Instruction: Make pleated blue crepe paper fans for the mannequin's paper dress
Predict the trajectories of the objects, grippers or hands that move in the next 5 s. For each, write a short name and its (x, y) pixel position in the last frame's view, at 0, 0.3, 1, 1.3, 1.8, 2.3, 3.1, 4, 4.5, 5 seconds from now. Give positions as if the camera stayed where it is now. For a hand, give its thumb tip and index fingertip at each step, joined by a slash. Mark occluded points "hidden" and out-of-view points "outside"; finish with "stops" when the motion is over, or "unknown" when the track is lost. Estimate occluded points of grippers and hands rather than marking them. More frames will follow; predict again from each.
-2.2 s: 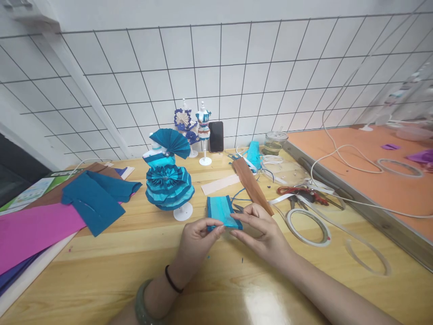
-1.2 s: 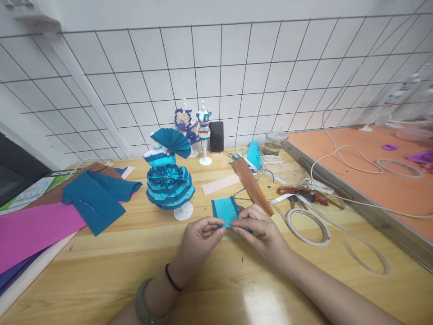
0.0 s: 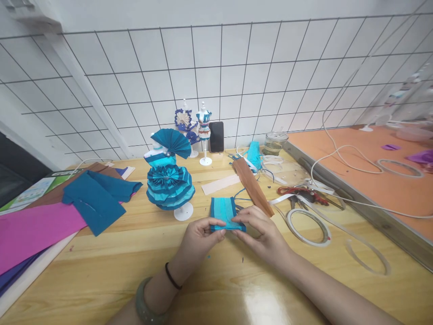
left hand: (227, 233)/(226, 228) (224, 231)/(224, 226) (226, 233)/(227, 229) (228, 232)/(223, 230) (224, 227)/(217, 227) (223, 225)/(214, 225) (225, 227)/(215, 218) (225, 227)/(219, 215) stops
right hand: (236, 231)/(232, 222) (234, 237)/(230, 220) (238, 230)/(234, 226) (237, 228)/(234, 225) (238, 226)/(236, 221) (236, 222)/(236, 221) (237, 222)/(238, 218) (235, 227)/(233, 220) (232, 234)/(230, 214) (235, 226)/(232, 214)

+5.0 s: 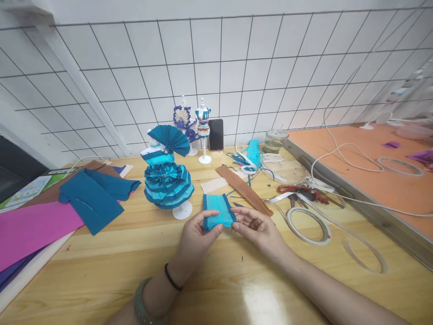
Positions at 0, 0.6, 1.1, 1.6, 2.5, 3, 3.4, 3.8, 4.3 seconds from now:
light blue crepe paper strip with dark blue edges: (219, 210) (216, 212) (216, 213) (216, 214) (226, 205) stops
left hand: (224, 226)/(219, 214) (223, 229)/(222, 218) (222, 228)/(221, 218) (221, 227)/(218, 213) (224, 229)/(218, 225) (223, 224)/(216, 224) (221, 225)/(219, 218) stops
right hand: (234, 225)/(231, 212) (237, 229)/(230, 229) (239, 221)/(240, 232) (240, 216)/(232, 201) (238, 222)/(233, 213) (237, 222)/(231, 214) (238, 223)/(231, 213) (239, 223)/(231, 217) (241, 221)/(232, 220)

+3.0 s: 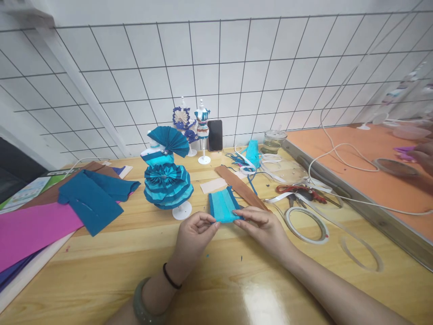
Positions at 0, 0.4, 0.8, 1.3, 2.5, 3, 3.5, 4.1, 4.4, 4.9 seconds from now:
right hand: (236, 222)/(230, 214) (237, 223)/(230, 213) (238, 222)/(230, 217) (240, 221)/(231, 220) (233, 227)/(226, 220) (233, 225)/(229, 227) (249, 203)/(253, 220) (243, 209)/(242, 194) (234, 236)/(230, 203) (233, 226)/(229, 224)

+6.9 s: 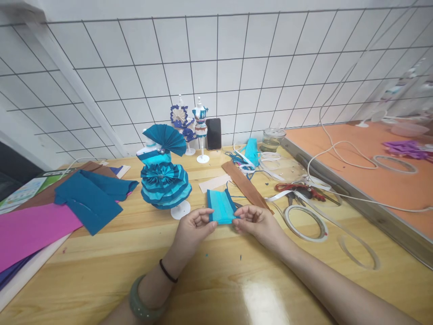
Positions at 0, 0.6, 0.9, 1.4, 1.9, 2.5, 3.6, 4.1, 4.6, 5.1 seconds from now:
left hand: (218, 224)/(214, 212) (217, 218)/(215, 208) (225, 226)/(219, 210) (226, 228)/(220, 208) (225, 229)/(221, 209) (222, 229)/(223, 225) stops
right hand: (234, 222)/(236, 216) (232, 221)/(233, 217) (230, 226)/(230, 220) (230, 226)/(229, 210) (231, 227)/(227, 219) (232, 226)/(227, 223) (232, 227)/(228, 227) (232, 227)/(227, 221) (236, 225)/(226, 221) (232, 231)/(225, 212)

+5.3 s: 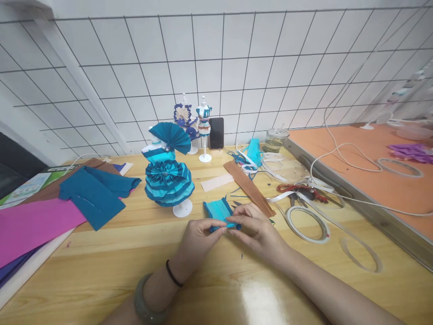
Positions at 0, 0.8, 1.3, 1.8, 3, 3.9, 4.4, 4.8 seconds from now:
left hand: (225, 228)/(230, 228) (225, 228)/(228, 227) (224, 226)/(223, 225) (224, 227)/(223, 221) (221, 224)/(221, 212) (222, 224)/(221, 223) stops
right hand: (233, 231)/(226, 221) (234, 229)/(226, 222) (236, 227)/(229, 223) (237, 225)/(231, 223) (239, 221)/(232, 219) (232, 228)/(230, 217) (233, 224)/(230, 221) (233, 224)/(231, 219)

